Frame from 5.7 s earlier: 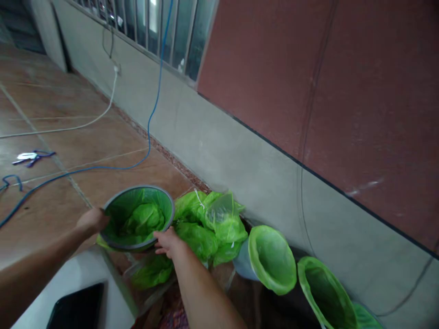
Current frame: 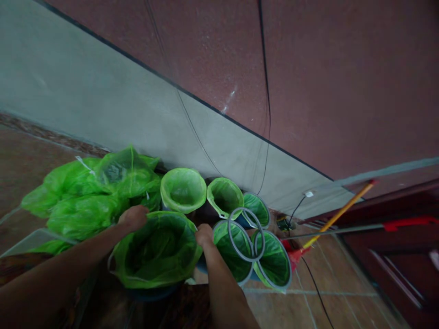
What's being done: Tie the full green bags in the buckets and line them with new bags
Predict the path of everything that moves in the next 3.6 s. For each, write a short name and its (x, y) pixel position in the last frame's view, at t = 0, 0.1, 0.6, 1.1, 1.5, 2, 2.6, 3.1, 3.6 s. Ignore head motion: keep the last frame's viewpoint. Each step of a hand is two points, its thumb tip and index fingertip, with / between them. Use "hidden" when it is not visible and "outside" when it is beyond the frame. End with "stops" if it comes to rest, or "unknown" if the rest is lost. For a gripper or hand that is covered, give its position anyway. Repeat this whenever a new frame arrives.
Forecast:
full green drawstring bag: (156, 249) (157, 247) (156, 250) (153, 254) (153, 255) (157, 257) (155, 257) (157, 256) (156, 261)
right hand: (197, 234)/(194, 234) (200, 232)/(196, 230) (198, 235)/(202, 225) (197, 227)/(195, 228) (195, 228)/(198, 217) (204, 226)/(200, 227) (190, 232)/(195, 224) (199, 238)/(200, 233) (178, 232)/(177, 227)

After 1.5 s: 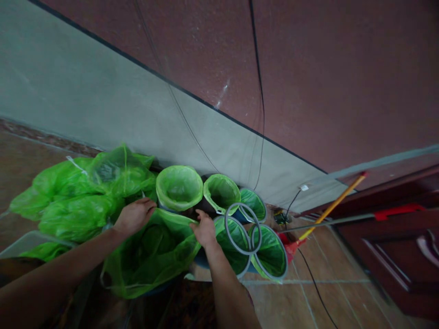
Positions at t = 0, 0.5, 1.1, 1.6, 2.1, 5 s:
full green drawstring bag: (150, 252) (153, 255) (152, 254) (154, 253) (153, 258) (158, 247)
left hand: (154, 208)/(156, 211) (155, 215)/(158, 210) (150, 222)/(152, 222) (151, 210)/(153, 213) (161, 218)/(164, 221) (153, 211)/(152, 211)
right hand: (192, 225)/(195, 214) (201, 222)/(197, 223) (187, 229)/(191, 220) (196, 234)/(197, 229) (175, 229)/(173, 224) (199, 218)/(196, 218)

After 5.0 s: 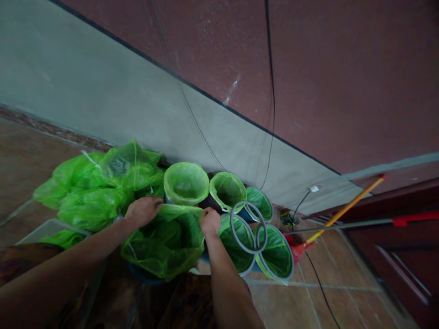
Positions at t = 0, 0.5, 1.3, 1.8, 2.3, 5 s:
full green drawstring bag: (165, 240) (165, 240) (168, 245) (165, 241) (165, 247) (161, 255)
left hand: (161, 205)/(160, 206) (138, 226)/(138, 230) (130, 238)/(131, 233) (135, 261)/(149, 258) (122, 261)/(128, 266) (154, 236)/(155, 237)
right hand: (205, 214)/(202, 215) (197, 229)/(205, 223) (199, 241)/(198, 236) (184, 274)/(179, 266) (191, 270)/(184, 270) (182, 254)/(189, 258)

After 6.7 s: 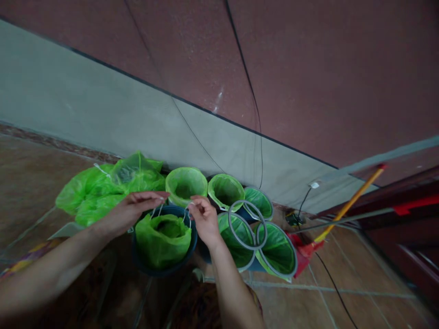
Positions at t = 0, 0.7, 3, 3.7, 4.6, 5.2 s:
left hand: (164, 200)/(164, 202) (184, 198)/(190, 196) (177, 219)/(181, 222) (180, 211)/(185, 213) (169, 212)/(166, 215) (181, 212)/(176, 216)
right hand: (190, 205)/(191, 207) (175, 208)/(174, 204) (185, 214)/(176, 213) (184, 209)/(182, 210) unknown

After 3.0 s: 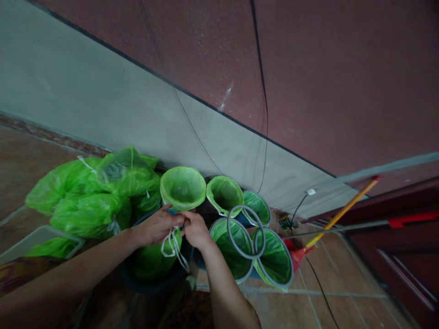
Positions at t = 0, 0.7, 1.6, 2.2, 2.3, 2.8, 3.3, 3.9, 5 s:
left hand: (175, 228)/(178, 232) (179, 219)/(184, 221) (165, 218)/(162, 223) (179, 221)/(173, 225) (179, 230)/(173, 231) (180, 217)/(175, 222) (174, 223)/(173, 223) (176, 219)/(178, 217) (159, 254)/(173, 226)

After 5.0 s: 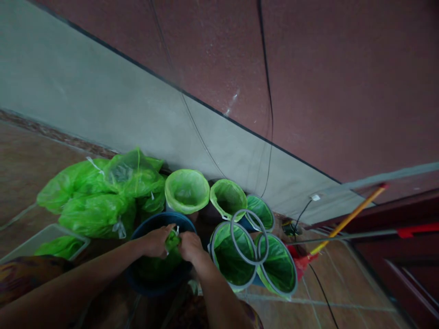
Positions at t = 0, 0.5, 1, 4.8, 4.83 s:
full green drawstring bag: (162, 257) (161, 256) (158, 254) outside outside
new green bag: (60, 248) (60, 248) (60, 248) (53, 202) (84, 188)
left hand: (164, 257)/(177, 228) (179, 222)/(184, 225) (178, 225)/(181, 218) (114, 177)/(122, 165) (118, 181)/(127, 168)
right hand: (177, 248)/(176, 244) (173, 231)/(181, 210) (181, 225)/(175, 226) unknown

